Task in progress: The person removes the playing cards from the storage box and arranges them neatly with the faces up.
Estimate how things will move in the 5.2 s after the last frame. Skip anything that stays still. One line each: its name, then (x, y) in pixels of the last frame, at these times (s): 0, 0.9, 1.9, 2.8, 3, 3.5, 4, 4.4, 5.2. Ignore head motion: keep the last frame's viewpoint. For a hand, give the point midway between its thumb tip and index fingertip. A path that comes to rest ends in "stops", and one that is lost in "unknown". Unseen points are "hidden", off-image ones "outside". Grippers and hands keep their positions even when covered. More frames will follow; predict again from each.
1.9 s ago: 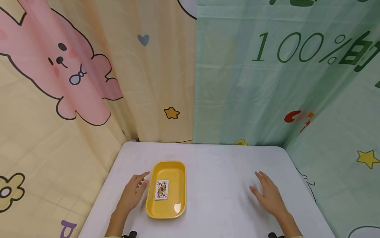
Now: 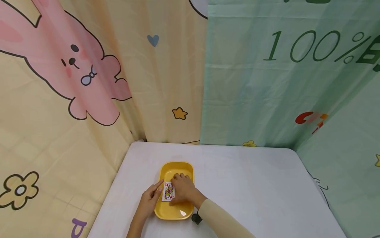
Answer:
queen of diamonds card: (169, 192) (191, 173) (205, 176) stops
right hand: (168, 195) (190, 175) (205, 178) (203, 169) (195, 168) (172, 179) (166, 192) (167, 195) (168, 190)

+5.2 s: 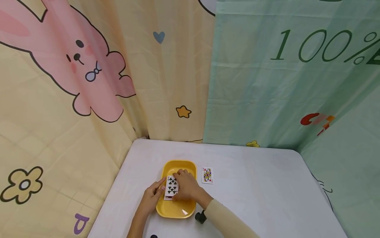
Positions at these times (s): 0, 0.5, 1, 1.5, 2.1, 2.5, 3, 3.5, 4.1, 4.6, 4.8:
ten of clubs card: (172, 186) (182, 175) (201, 168) (213, 168) (220, 172) (221, 175) stops
right hand: (170, 188) (182, 177) (200, 170) (212, 169) (220, 173) (221, 176) (221, 178) (221, 177) (215, 170) (196, 168) (188, 169)

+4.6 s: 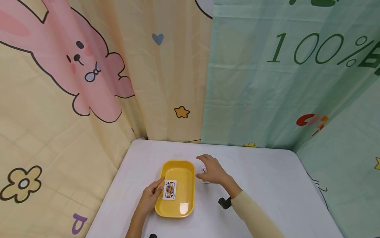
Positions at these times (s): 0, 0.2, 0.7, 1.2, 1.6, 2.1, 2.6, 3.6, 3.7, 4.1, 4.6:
king of spades card: (169, 190) (169, 190) (169, 190) (169, 190) (169, 190) (170, 190) (172, 185) (199, 172) (203, 170) (219, 169) (232, 173)
right hand: (194, 168) (186, 169) (175, 176) (170, 188) (168, 193) (167, 193) (170, 187) (197, 173) (202, 172) (219, 171) (232, 175)

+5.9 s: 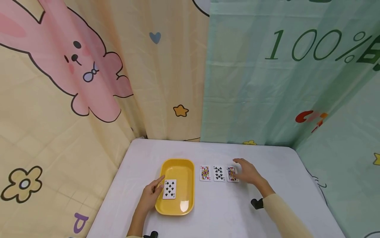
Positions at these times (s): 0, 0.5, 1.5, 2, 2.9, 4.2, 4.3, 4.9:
eight of spades card: (169, 189) (169, 189) (169, 189) (169, 189) (170, 189) (201, 169) (206, 168) (230, 166)
right hand: (232, 168) (211, 167) (175, 179) (171, 187) (168, 191) (200, 171) (205, 169) (230, 168)

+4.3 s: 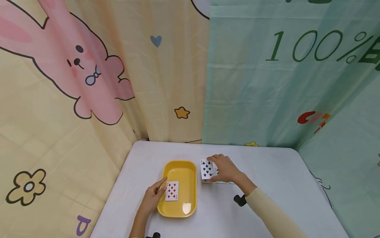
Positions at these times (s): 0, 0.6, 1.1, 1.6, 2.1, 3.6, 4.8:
eight of spades card: (207, 169) (232, 168) (245, 173) (248, 175) stops
right hand: (207, 171) (232, 170) (246, 175) (250, 177) (249, 176) (188, 173) (169, 195)

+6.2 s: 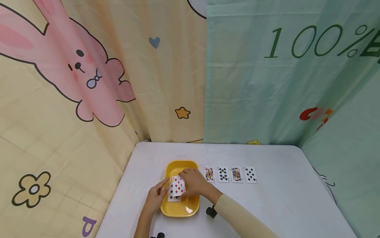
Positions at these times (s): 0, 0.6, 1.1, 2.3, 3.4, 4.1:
eight of diamonds card: (179, 186) (194, 175) (220, 165) (265, 173) stops
right hand: (177, 188) (193, 176) (219, 167) (266, 175) (262, 169) (230, 165)

